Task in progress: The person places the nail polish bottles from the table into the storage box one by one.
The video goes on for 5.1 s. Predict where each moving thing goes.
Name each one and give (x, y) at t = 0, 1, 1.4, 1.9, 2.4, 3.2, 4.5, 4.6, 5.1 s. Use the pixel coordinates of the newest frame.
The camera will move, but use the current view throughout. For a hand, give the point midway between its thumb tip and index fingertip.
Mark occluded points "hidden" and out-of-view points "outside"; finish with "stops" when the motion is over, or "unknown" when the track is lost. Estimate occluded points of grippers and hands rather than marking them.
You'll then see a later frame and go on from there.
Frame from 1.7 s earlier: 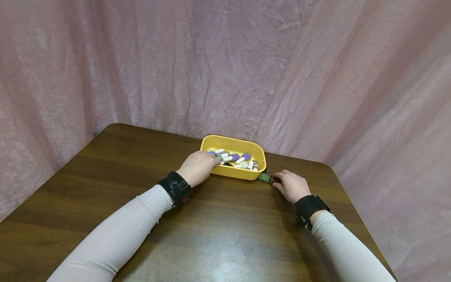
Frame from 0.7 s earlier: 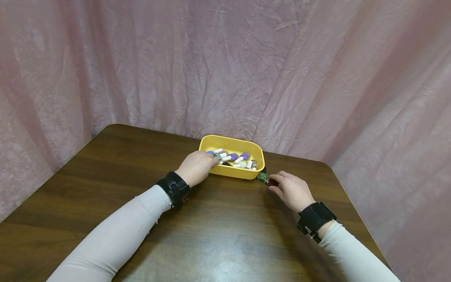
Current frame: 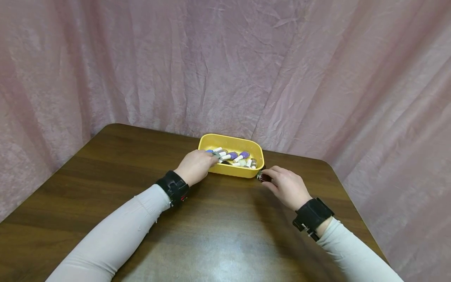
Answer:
dark red nail polish bottle: (263, 178) (251, 169) (246, 164) (244, 160) (241, 158) (239, 158) (236, 159) (236, 159) (232, 162)
right hand: (260, 178) (247, 171) (242, 166) (239, 161) (237, 160) (235, 160) stops

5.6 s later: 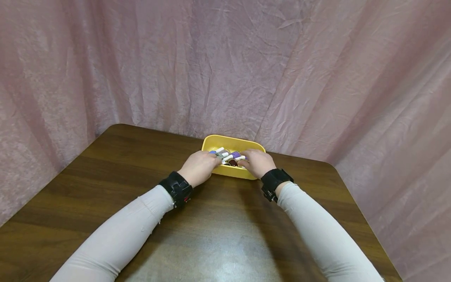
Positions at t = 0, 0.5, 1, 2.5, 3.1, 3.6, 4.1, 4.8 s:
right hand: (237, 160) (245, 156) (253, 161) (266, 174) stops

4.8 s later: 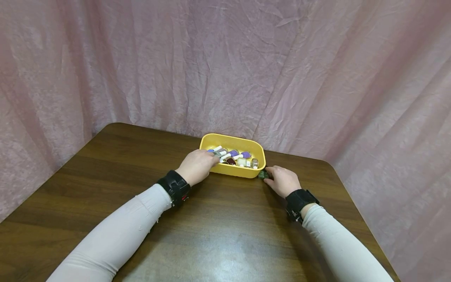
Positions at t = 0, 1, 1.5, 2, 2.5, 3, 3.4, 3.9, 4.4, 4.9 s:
green nail polish bottle: (264, 175) (269, 180) (273, 181) (271, 176) (262, 169) (254, 164) (249, 161) (243, 158) (240, 157) (238, 157)
right hand: (263, 175) (268, 180) (272, 181) (270, 177) (261, 169) (254, 165) (248, 160) (243, 158) (239, 157) (237, 157)

